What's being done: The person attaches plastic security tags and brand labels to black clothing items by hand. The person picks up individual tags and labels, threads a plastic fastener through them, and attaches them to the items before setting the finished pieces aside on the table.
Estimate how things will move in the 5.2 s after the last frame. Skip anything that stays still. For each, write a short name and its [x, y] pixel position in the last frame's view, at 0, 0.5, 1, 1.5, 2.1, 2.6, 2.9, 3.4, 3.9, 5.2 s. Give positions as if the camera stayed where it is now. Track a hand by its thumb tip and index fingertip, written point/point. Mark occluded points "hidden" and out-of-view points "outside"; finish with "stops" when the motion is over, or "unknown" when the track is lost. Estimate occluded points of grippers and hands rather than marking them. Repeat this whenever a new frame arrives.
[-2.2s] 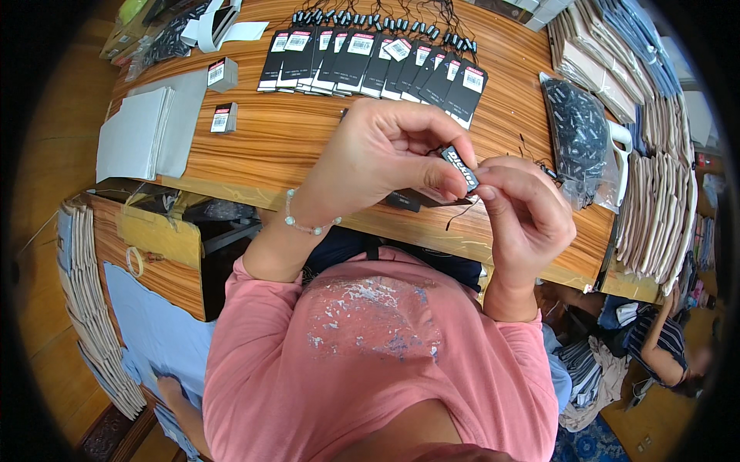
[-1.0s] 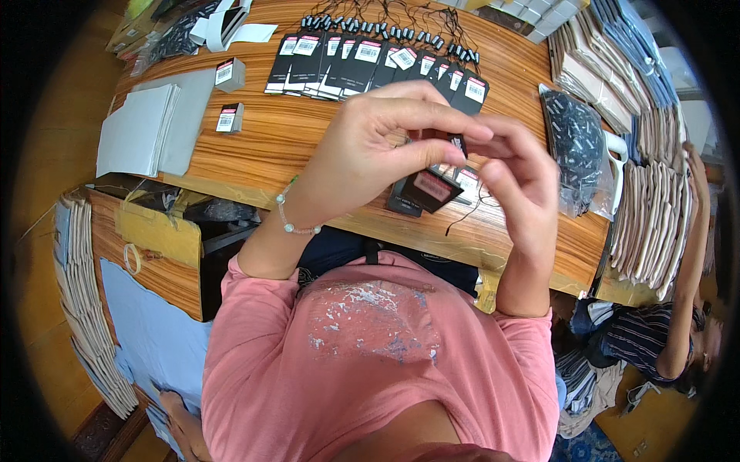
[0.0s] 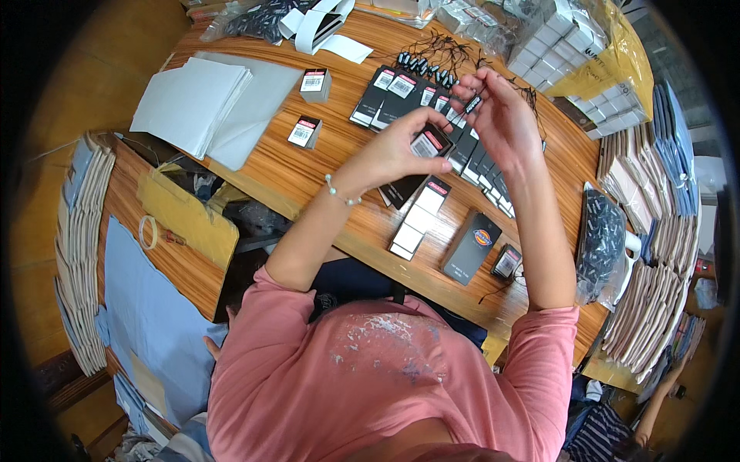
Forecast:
assembled black hang tag bundle with cord: [414, 164] [410, 106] [414, 103] [412, 103] [408, 102] [414, 117] stops
black Dickies logo tag: [472, 247] [472, 247] [472, 247] [472, 247] [472, 247] [472, 247] [472, 247] [468, 246] [473, 272] [457, 287]
small barcode tag: [506, 262] [506, 262] [506, 262] [506, 262] [506, 262] [506, 262] [506, 262] [503, 259] [493, 285] [465, 284]
left hand: [450, 171]/[449, 131] [433, 102]/[434, 84] [423, 91]/[419, 80] [422, 91]/[416, 76] [420, 89]/[411, 76] [419, 66]/[409, 55] [468, 150]/[470, 120] [474, 247]/[484, 211] [482, 252]/[487, 241] [455, 276]/[458, 256]
right hand: [492, 74]/[477, 71] [469, 33]/[465, 36] [455, 29]/[450, 30] [460, 33]/[451, 37] [459, 36]/[446, 40] [480, 36]/[472, 38] [551, 151]/[539, 140] [505, 267]/[522, 250] [505, 284]/[506, 281] [493, 295]/[492, 293]

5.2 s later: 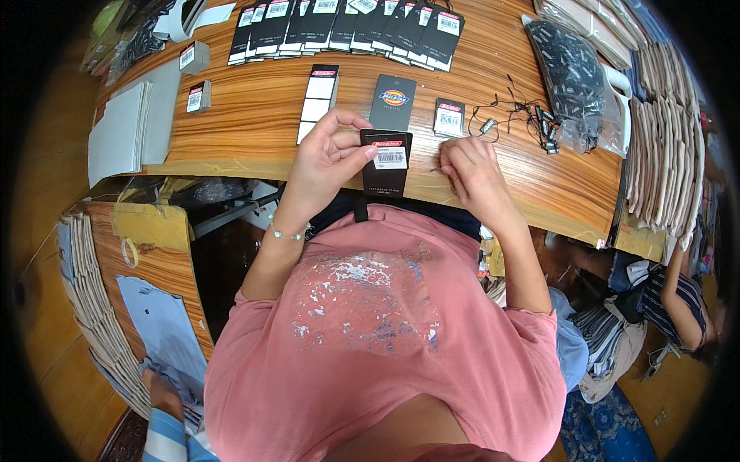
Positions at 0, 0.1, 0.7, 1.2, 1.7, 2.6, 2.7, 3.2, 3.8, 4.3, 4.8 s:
black Dickies logo tag: [385, 164] [384, 164] [391, 141] [385, 143] [385, 155] [391, 125] [392, 125] [398, 135] [367, 90] [357, 93] [378, 148]
small barcode tag: [390, 155] [389, 154] [394, 136] [388, 132] [389, 140] [391, 127] [395, 126] [403, 133] hidden hidden [387, 145]
black cord fastener with plastic seal: [488, 126] [487, 125] [439, 147] [423, 139] hidden hidden hidden hidden hidden hidden hidden
left hand: [372, 150]/[366, 127] [371, 150]/[366, 127] [382, 135]/[373, 117] [377, 132]/[368, 114] [383, 138]/[372, 123] [392, 142]/[380, 125] [394, 144]/[381, 127] [388, 148]/[388, 137] [399, 156]/[422, 150] [393, 145]/[411, 142] [374, 135]/[372, 105]
right hand: [453, 166]/[449, 163] [456, 159]/[452, 153] [448, 124]/[446, 113] [425, 128]/[428, 119] [408, 127]/[413, 125] [401, 122]/[410, 118] [404, 122]/[412, 121] [414, 139]/[420, 132] [437, 126]/[427, 123] [422, 113]/[419, 113] [495, 58]/[495, 26]

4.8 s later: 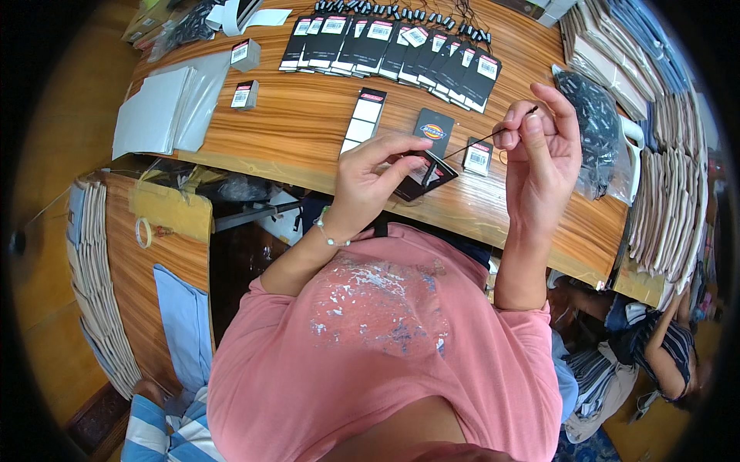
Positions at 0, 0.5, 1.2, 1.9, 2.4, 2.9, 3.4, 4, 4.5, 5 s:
black Dickies logo tag: [423, 177] [483, 197] [452, 170] [443, 178] [446, 178] [431, 177] [435, 169] [467, 142] [471, 131] [450, 150]
black cord fastener with plastic seal: hidden [502, 184] [473, 194] [448, 203] [443, 205] [421, 199] [433, 186] [469, 149] [445, 121] [415, 117]
long tag with white panels: [363, 125] [363, 132] [400, 132] [441, 145] [439, 145] [398, 86] [445, 169] [481, 137] [484, 135] [465, 165]
left hand: [416, 164]/[419, 137] [370, 102]/[366, 80] [402, 110]/[402, 87] [439, 141]/[448, 119] [443, 144]/[448, 121] [423, 142]/[452, 131] [426, 144]/[441, 137] [462, 172]/[431, 142] [460, 134]/[454, 116] [435, 126]/[431, 114]
right hand: [532, 114]/[535, 85] [543, 192]/[549, 167] [471, 140]/[479, 125] [471, 143]/[484, 142] [465, 134]/[484, 130] [479, 130]/[470, 111] [517, 104]/[504, 102] [567, 78]/[548, 67] [583, 110]/[571, 95] [543, 105]/[529, 98]

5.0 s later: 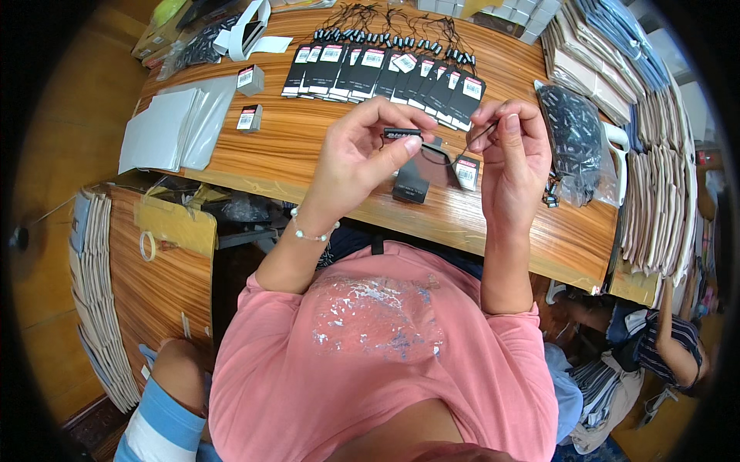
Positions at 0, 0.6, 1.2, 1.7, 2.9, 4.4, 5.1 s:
black Dickies logo tag: [432, 162] [422, 151] [399, 122] [400, 138] [410, 154] [419, 169] [417, 197]
small barcode tag: hidden hidden hidden hidden hidden [421, 165] [418, 195]
black cord fastener with plastic seal: [401, 134] [372, 114] [361, 113] [385, 124] [402, 124] [413, 127] [425, 158]
long tag with white panels: [437, 165] [417, 160] [408, 120] [408, 133] [418, 155] hidden hidden
left hand: [419, 141]/[415, 131] [387, 119]/[385, 116] [374, 110]/[369, 109] [397, 131]/[386, 126] [403, 124]/[403, 106] [411, 134]/[412, 106] [423, 167]/[429, 151]
right hand: [513, 115]/[501, 110] [511, 120]/[508, 102] [492, 121]/[496, 104] [483, 124]/[483, 114] [448, 140]/[457, 120] [435, 147]/[444, 133] [437, 169]/[455, 153]

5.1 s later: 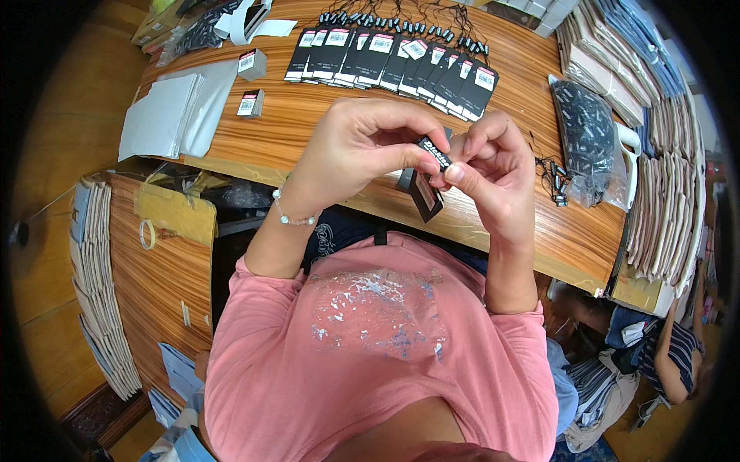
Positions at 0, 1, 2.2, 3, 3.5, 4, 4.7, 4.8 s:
black Dickies logo tag: [425, 195] [429, 204] [445, 188] [446, 191] [432, 186] [389, 138] [346, 49] [340, 29]
small barcode tag: [427, 193] [432, 202] [446, 187] [449, 189] [435, 185] [397, 126] [353, 30] [347, 7]
black cord fastener with plastic seal: [436, 154] [444, 156] [452, 155] [456, 160] [445, 147] [417, 54] outside outside
long tag with white panels: hidden hidden hidden hidden hidden hidden [332, 87] [329, 63]
left hand: [433, 163]/[440, 145] [449, 170]/[451, 152] [451, 158]/[457, 143] [455, 165]/[462, 152] [442, 156]/[457, 137] [382, 111]/[361, 64] [344, 33]/[345, 7] [340, 15]/outside
right hand: [449, 166]/[468, 149] [455, 175]/[460, 166] [466, 168]/[468, 160] [470, 168]/[473, 167] [469, 154]/[463, 140] [425, 72]/[409, 73] outside outside

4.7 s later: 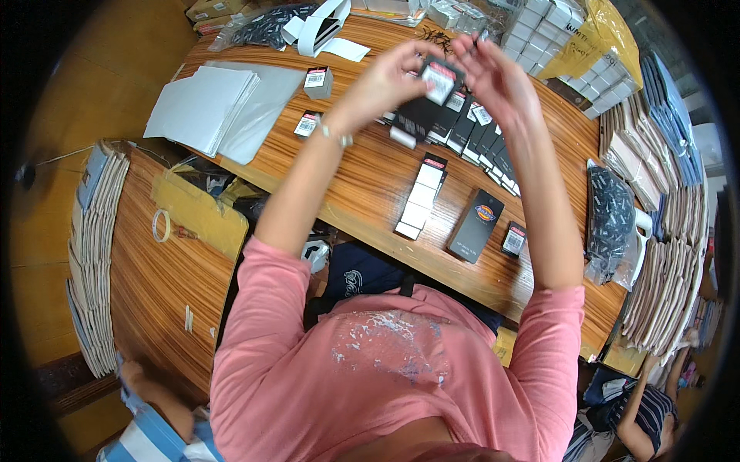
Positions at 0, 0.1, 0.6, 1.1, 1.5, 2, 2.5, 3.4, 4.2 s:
black Dickies logo tag: [425, 99] [420, 75] [415, 102] [415, 107] [413, 107] [447, 114] stops
small barcode tag: [437, 82] [433, 55] [423, 88] [424, 92] [423, 92] [455, 100] stops
black cord fastener with plastic seal: [474, 40] [467, 17] [450, 49] [443, 59] [439, 61] [466, 78] [466, 78] hidden hidden
long tag with white panels: [404, 135] [401, 107] [399, 129] [400, 132] [399, 132] [438, 137] [438, 137] hidden hidden
black Dickies logo tag: [475, 226] [475, 226] [475, 226] [475, 226] [475, 226] [475, 226] [475, 226] [491, 249] [483, 251]
small barcode tag: [515, 239] [515, 239] [515, 239] [515, 239] [515, 239] [515, 239] [514, 238] [501, 250] [490, 247]
left hand: [436, 87]/[442, 59] [431, 64]/[437, 41] [422, 89]/[425, 72] [420, 93]/[423, 73] [419, 93]/[422, 75] [472, 210]/[479, 177] [475, 224]/[485, 190] [492, 241]/[497, 222] [481, 237]/[488, 217]
right hand: [482, 42]/[468, 37] [472, 21]/[461, 19] [452, 50]/[446, 46] [451, 57]/[448, 53] [446, 55]/[445, 52] [537, 201]/[537, 192] [518, 250]/[530, 229] [503, 253]/[513, 236] [635, 236]/[630, 234]

